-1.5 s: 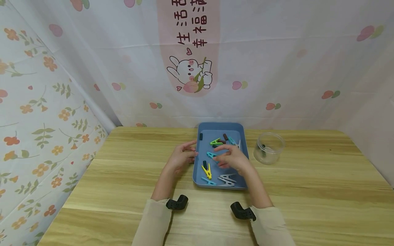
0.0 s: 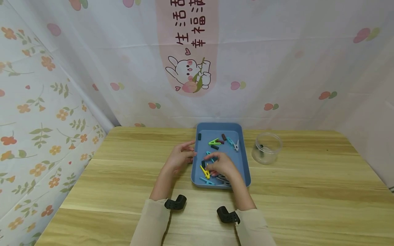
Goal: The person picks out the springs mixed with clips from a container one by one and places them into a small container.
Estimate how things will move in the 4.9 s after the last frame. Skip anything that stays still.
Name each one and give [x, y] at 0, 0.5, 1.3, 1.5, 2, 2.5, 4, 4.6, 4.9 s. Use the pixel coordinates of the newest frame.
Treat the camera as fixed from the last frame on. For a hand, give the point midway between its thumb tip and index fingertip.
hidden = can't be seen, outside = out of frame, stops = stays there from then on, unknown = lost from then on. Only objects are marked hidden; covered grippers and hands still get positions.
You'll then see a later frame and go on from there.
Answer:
dark green spring: [203, 164] [202, 163] [203, 162] [203, 162] [204, 161] [205, 160] [224, 146] [234, 142] [239, 142]
right hand: [207, 165] [205, 165] [206, 164] [205, 164] [206, 162] [207, 160] [226, 147] [237, 144] [241, 143]

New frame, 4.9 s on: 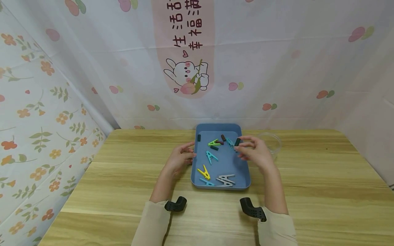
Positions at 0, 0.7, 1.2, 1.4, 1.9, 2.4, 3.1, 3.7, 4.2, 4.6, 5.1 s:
dark green spring: [238, 142] [249, 141] [255, 140] [258, 140] [264, 140] [270, 142] [274, 144] [274, 143] [273, 142] hidden hidden
right hand: [240, 143] [251, 141] [258, 141] [260, 141] [266, 141] [273, 142] [277, 144] [277, 144] [276, 143] [276, 143] [273, 140]

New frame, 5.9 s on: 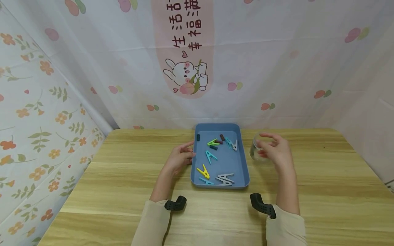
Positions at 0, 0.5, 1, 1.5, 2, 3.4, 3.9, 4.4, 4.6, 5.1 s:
right hand: [261, 138] [254, 137] [244, 136] [236, 136] [231, 132] [227, 135] [227, 136] [225, 136] [224, 136] [223, 137]

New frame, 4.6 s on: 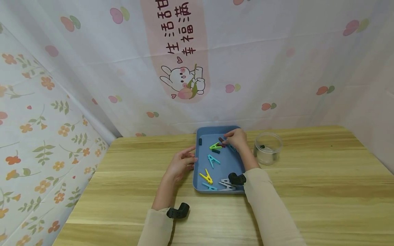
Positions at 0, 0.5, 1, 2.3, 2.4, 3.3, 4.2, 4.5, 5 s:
dark brown spring: [221, 140] [221, 140] [219, 140] [218, 136] [217, 135] [220, 130] [225, 130] [229, 131] [234, 129]
right hand: [226, 138] [224, 140] [222, 141] [220, 136] [220, 135] [223, 132] [229, 132] [232, 132] [238, 131]

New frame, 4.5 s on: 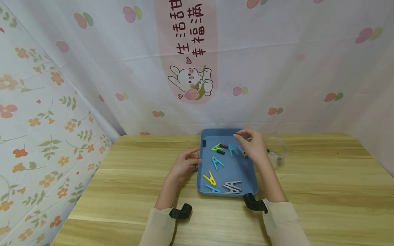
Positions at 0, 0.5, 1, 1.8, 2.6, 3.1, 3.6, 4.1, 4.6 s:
dark brown spring: [235, 133] [241, 132] [253, 130] [265, 129] [274, 133] [278, 136] [278, 138] [277, 140] [274, 142]
right hand: [238, 135] [244, 134] [257, 131] [270, 131] [278, 134] [282, 137] [282, 140] [282, 141] [278, 143]

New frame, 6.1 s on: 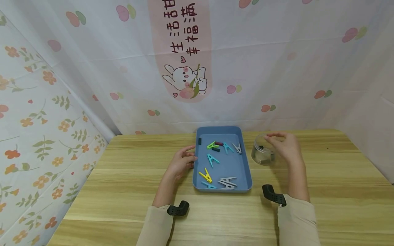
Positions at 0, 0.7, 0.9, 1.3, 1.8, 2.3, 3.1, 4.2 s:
right hand: [269, 136] [270, 129] [268, 129] [264, 129] [255, 129] [241, 131] [229, 136] [223, 142]

